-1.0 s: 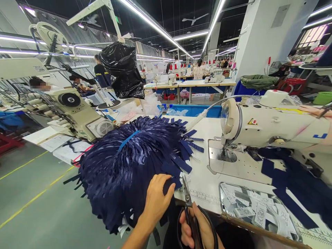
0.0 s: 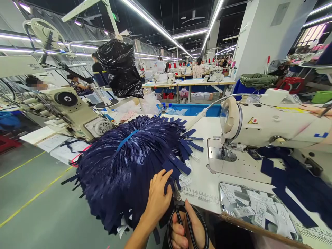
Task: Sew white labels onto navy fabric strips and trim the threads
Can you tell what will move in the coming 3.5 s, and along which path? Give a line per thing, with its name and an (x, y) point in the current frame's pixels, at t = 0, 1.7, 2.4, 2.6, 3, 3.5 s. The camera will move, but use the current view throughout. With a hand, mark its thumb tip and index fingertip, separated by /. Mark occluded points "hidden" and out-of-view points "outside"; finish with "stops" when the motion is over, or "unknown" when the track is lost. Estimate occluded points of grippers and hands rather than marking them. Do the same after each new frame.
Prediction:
black scissors: (181, 209) hidden (181, 181) (180, 176) (184, 170) (184, 170)
navy fabric strip with white label: hidden (148, 174) (147, 179) (154, 179) (164, 172) (163, 172)
left hand: (166, 185)/(172, 172) (150, 166)/(152, 159) (152, 168)/(154, 162) (157, 169)/(159, 162) (170, 177)/(167, 164) (169, 176)/(168, 166)

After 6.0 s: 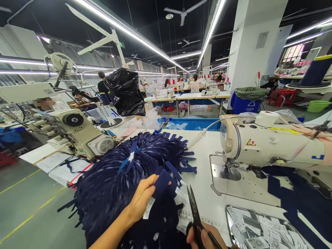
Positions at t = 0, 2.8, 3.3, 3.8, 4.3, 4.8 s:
black scissors: hidden (247, 248) outside outside outside outside
navy fabric strip with white label: hidden hidden (170, 230) (165, 232) (163, 233) hidden
left hand: (156, 185)/(168, 185) (190, 182)/(187, 172) (175, 204)/(172, 209) (159, 235)/(157, 233) (162, 237)/(157, 231) (157, 235)/(149, 221)

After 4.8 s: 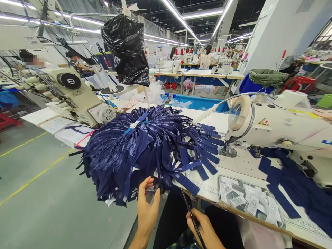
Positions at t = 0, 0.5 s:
black scissors: (192, 217) (193, 207)
left hand: (156, 189)/(150, 179) (171, 179)/(176, 173)
right hand: (186, 219)/(188, 225) (193, 209)/(185, 218)

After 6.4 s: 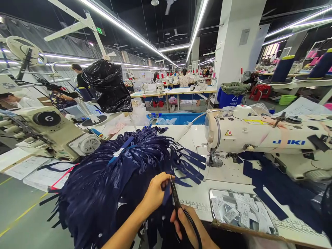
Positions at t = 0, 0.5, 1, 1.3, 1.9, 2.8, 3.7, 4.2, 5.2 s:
black scissors: (178, 209) (184, 204) (182, 201) (182, 201) (198, 201) (186, 199) (183, 195) (182, 192) hidden
navy fabric strip with white label: (167, 192) (169, 185) (167, 172) (172, 175) hidden hidden hidden hidden hidden
navy fabric strip with white label: hidden hidden hidden hidden hidden (175, 164) (177, 159) (177, 173) hidden
left hand: (171, 187)/(174, 182) (172, 182)/(174, 181) (171, 177)/(169, 174) (172, 180)/(175, 179) (175, 182)/(181, 186) (178, 162)/(182, 166) (169, 163)/(173, 165) (174, 173)/(177, 165) (172, 180)/(173, 171)
right hand: (180, 210)/(173, 223) (189, 200)/(175, 216) (187, 198)/(172, 216) (187, 197)/(173, 211) (202, 202)/(186, 210) (190, 198)/(175, 213) (187, 189)/(173, 205) (185, 187)/(174, 203) unknown

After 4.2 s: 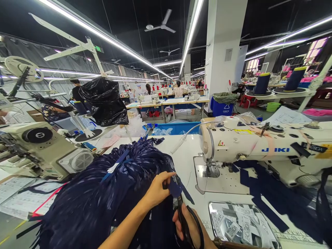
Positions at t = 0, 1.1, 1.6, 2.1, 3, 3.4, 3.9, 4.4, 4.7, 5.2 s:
black scissors: (181, 209) hidden hidden (230, 182) (234, 182) stops
navy fabric strip with white label: (119, 161) (119, 161) (119, 161) (122, 165) (167, 222) (179, 230) (189, 208) (183, 215) stops
left hand: (172, 187)/(175, 178) (171, 196)/(171, 185) (104, 172)/(106, 176) (117, 169)/(115, 172) (171, 227)/(167, 219) (173, 230)/(180, 218) (180, 201)/(183, 199) outside (183, 246)/(190, 241) (182, 237)/(185, 226)

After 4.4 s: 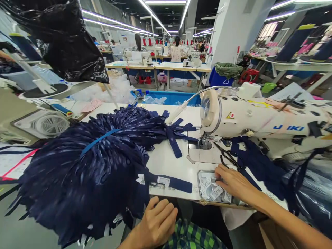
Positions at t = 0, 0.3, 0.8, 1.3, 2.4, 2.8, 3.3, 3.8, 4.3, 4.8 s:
navy fabric strip with white label: (171, 183) (171, 183) (171, 183) (173, 184) (170, 194) (173, 195) (173, 196) (173, 194) (173, 194) (170, 190)
small dark marking chalk: hidden hidden (208, 172) (196, 173) (180, 195) (177, 184) (172, 184) (171, 184) (175, 186) (210, 177)
left hand: (172, 215)/(179, 214) (170, 208)/(177, 204) (169, 201)/(174, 192) (166, 182)/(167, 174) (157, 199)/(166, 192) (166, 203)/(169, 194) (167, 200)/(169, 192) (170, 197)/(169, 192) (169, 197)/(169, 192) (163, 192)/(166, 195)
right hand: (220, 180)/(218, 180) (220, 180)/(223, 184) (211, 173)/(214, 177) (200, 175)/(203, 178) (188, 201)/(183, 203) (180, 185)/(181, 189) (177, 185)/(168, 182) (177, 187)/(168, 185) (180, 186)/(171, 189) (211, 180)/(208, 175)

